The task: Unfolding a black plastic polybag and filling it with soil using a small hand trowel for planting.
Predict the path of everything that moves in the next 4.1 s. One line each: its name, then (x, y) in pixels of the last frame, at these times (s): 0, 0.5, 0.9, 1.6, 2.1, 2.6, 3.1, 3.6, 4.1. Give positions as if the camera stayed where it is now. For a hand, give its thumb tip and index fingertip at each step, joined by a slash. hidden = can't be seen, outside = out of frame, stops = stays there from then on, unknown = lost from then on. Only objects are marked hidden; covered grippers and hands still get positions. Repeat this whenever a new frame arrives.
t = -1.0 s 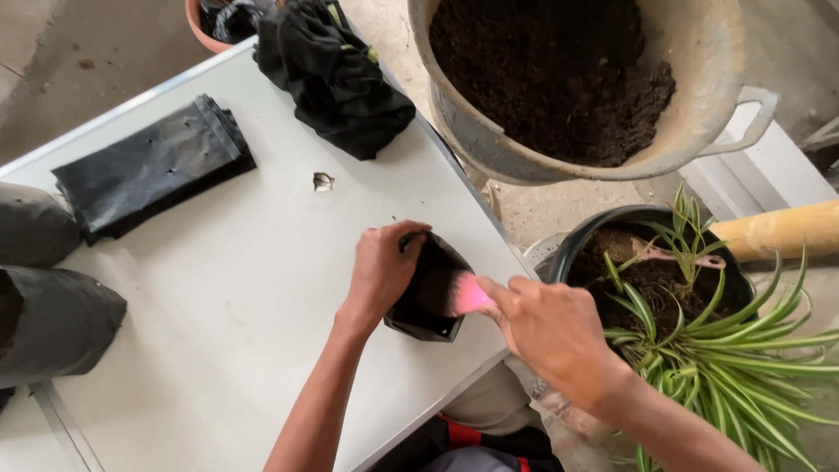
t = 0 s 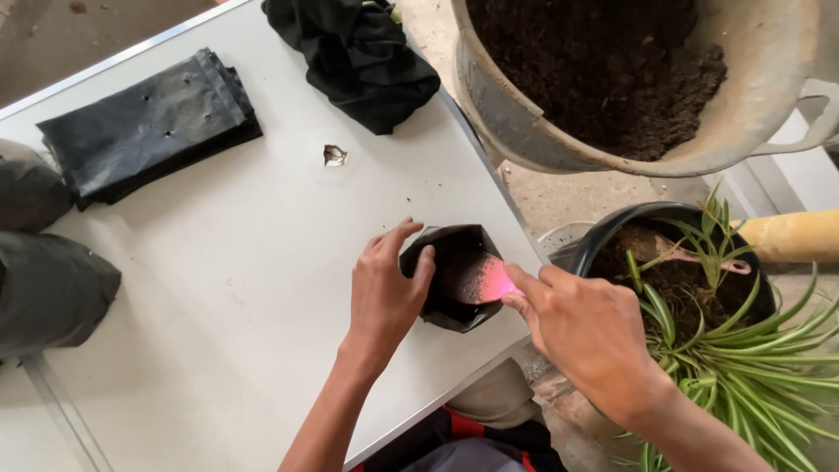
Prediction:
pink hand trowel: (496, 281) (476, 278) (478, 294) (457, 298) (453, 295) (453, 295) (461, 295) (464, 298) (504, 316)
small open black polybag: (454, 278) (448, 282) (450, 274) (437, 296) stops
left hand: (429, 252)/(423, 229) (420, 242)/(430, 222) (433, 251)/(428, 209) (419, 236)/(414, 228) (396, 213)/(411, 164) (432, 199)/(434, 157) (369, 281)/(378, 261) (374, 271)/(373, 275) (427, 281)/(416, 280)
right hand: (508, 307)/(510, 268) (490, 298)/(490, 258) (492, 322)/(490, 278) (470, 317)/(467, 278) (469, 321)/(466, 282) (467, 322)/(465, 284) (479, 322)/(473, 279) (478, 327)/(477, 286) (521, 348)/(520, 308)

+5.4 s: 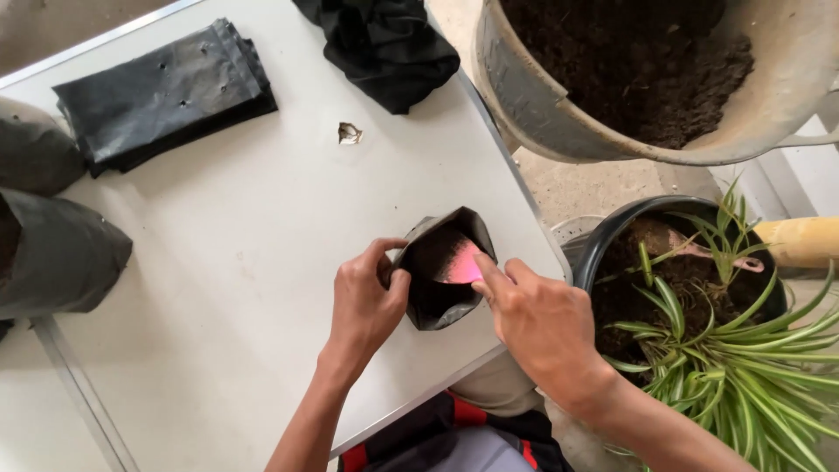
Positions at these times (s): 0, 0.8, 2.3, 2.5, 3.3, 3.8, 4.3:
pink hand trowel: (464, 265) (448, 255) (446, 243) (441, 238) (463, 249) (466, 253) (502, 237)
small open black polybag: (443, 269) (428, 242) (415, 237) (417, 240) (431, 248) stops
left hand: (394, 276)/(409, 249) (388, 209)/(401, 180) (344, 235)/(355, 235) (355, 242)/(346, 251) (400, 199)/(399, 195) (404, 211)/(395, 194) (397, 208)/(391, 227)
right hand: (480, 289)/(480, 253) (465, 280)/(464, 239) (459, 261)/(462, 229) (454, 261)/(458, 229) (474, 270)/(479, 233) (477, 274)/(479, 237) (528, 250)/(522, 223)

